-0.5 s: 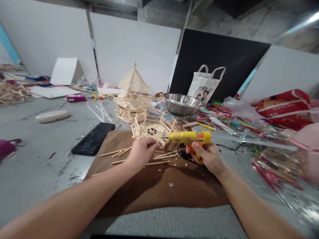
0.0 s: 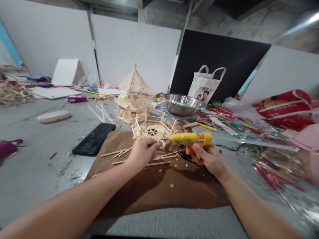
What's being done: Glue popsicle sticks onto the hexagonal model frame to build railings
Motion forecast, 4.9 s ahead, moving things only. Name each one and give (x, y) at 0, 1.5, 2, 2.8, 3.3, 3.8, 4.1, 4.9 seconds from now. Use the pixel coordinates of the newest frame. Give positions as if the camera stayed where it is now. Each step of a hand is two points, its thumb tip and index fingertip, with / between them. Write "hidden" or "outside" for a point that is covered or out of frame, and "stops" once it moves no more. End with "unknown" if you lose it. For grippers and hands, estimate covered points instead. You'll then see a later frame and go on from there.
yellow hot glue gun: (193, 139) (193, 140) (193, 140) (193, 140) (192, 142) (191, 143) (198, 135) (195, 138)
thin wooden stick: (156, 143) (145, 129) stops
left hand: (161, 143)/(160, 150) (148, 125)/(150, 130) (149, 126)/(150, 131) (151, 126)/(149, 132) (150, 126)/(148, 132) (149, 125)/(148, 132) (148, 125)/(149, 131) (148, 128)/(152, 129)
right hand: (193, 144)/(190, 150) (193, 146)/(191, 151) (192, 146)/(191, 152) (192, 147)/(191, 152) (192, 148)/(190, 153) (191, 149)/(190, 153) (199, 140)/(194, 147) (197, 143)/(190, 149)

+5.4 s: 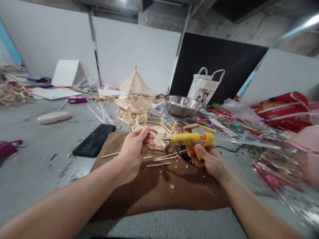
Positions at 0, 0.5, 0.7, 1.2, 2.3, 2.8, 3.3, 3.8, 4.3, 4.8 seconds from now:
yellow hot glue gun: (194, 140) (201, 134) (210, 124) (186, 128) (187, 132) stops
hexagonal wooden model frame: (158, 135) (158, 135) (158, 135) (158, 135) (151, 133) stops
thin wooden stick: (146, 131) (145, 129) (147, 131) (155, 139) hidden hidden hidden hidden hidden hidden
left hand: (148, 129)/(152, 131) (148, 127)/(152, 130) (152, 128)/(154, 131) (159, 136)/(158, 143) (160, 141)/(152, 154) (138, 125)/(144, 124) (138, 127)/(145, 125) (137, 128)/(145, 126) (142, 134)/(149, 119) (149, 135)/(150, 132)
right hand: (196, 145)/(191, 153) (201, 138)/(195, 145) (212, 125)/(206, 132) (185, 123)/(188, 130) (157, 134)/(158, 136) (156, 135)/(157, 137) (155, 135)/(156, 137) stops

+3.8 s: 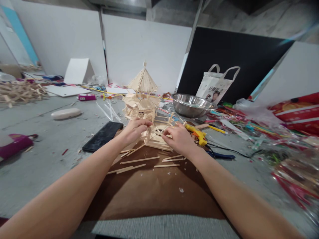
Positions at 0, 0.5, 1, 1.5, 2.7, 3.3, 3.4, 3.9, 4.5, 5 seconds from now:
left hand: (145, 127)/(153, 125) (150, 134)/(157, 118) (157, 135)/(158, 131) (160, 134)/(157, 134) (158, 133)/(158, 135) (159, 134)/(156, 134) (160, 134)/(156, 134) (164, 137)/(167, 136) stops
right hand: (164, 135)/(165, 137) (163, 135)/(164, 136) (163, 134)/(164, 136) (169, 130)/(167, 130) (172, 140)/(172, 135) stops

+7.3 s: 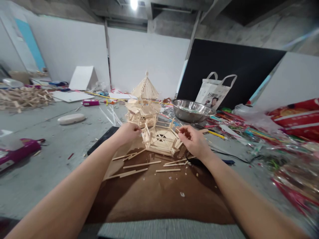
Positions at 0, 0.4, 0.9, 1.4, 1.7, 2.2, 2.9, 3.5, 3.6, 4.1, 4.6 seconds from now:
left hand: (141, 132)/(141, 135) (150, 141)/(149, 142) (155, 143)/(154, 146) (154, 142)/(154, 145) (154, 143)/(154, 147) (155, 145)/(154, 147) (155, 144)/(153, 147) (157, 143)/(154, 148) (156, 143)/(154, 148) (156, 143)/(155, 147) (153, 141)/(152, 144)
right hand: (180, 134)/(179, 132) (177, 143)/(174, 138) (182, 143)/(179, 138) (195, 135)/(193, 135) (198, 132)/(197, 134) (197, 133)/(196, 146) (180, 142)/(179, 139) (178, 141)/(176, 141) (178, 141)/(176, 142) (177, 141)/(176, 142) (184, 139)/(181, 137)

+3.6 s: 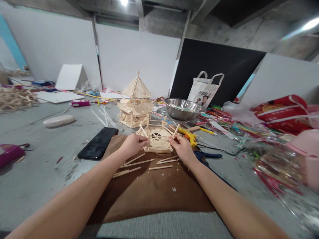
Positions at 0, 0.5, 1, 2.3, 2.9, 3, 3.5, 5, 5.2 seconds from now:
left hand: (149, 141)/(147, 146) (149, 141)/(148, 145) (145, 139)/(145, 143) (146, 147)/(146, 139) (137, 136)/(134, 129) (136, 136)/(133, 129) (134, 135)/(132, 127) (130, 121)/(135, 132) (130, 122)/(134, 132)
right hand: (169, 138)/(168, 139) (169, 139)/(168, 140) (175, 136)/(173, 134) (176, 135)/(177, 125) (176, 138)/(175, 133) (175, 139)/(173, 135) (166, 148)/(163, 142) (172, 141)/(170, 140) (172, 142)/(170, 140)

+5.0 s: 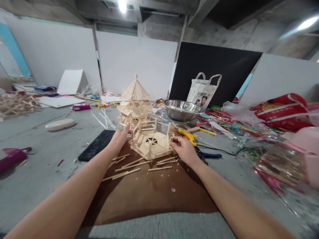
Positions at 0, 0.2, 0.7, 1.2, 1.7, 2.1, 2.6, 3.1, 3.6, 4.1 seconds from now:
left hand: (129, 123)/(134, 134) (129, 124)/(134, 134) (128, 124)/(130, 134) (128, 124)/(130, 134) (121, 121)/(123, 127) (121, 124)/(121, 124) (121, 154)/(120, 154) (122, 156)/(122, 158) (127, 157)/(130, 158) (139, 143)/(141, 144)
right hand: (171, 142)/(169, 141) (171, 143)/(168, 141) (171, 143)/(169, 142) (171, 143)/(169, 141) (181, 134)/(178, 135) (186, 130)/(185, 134) (178, 136)/(176, 134) (175, 143)/(175, 144) (163, 155)/(162, 153) (162, 152)/(160, 153)

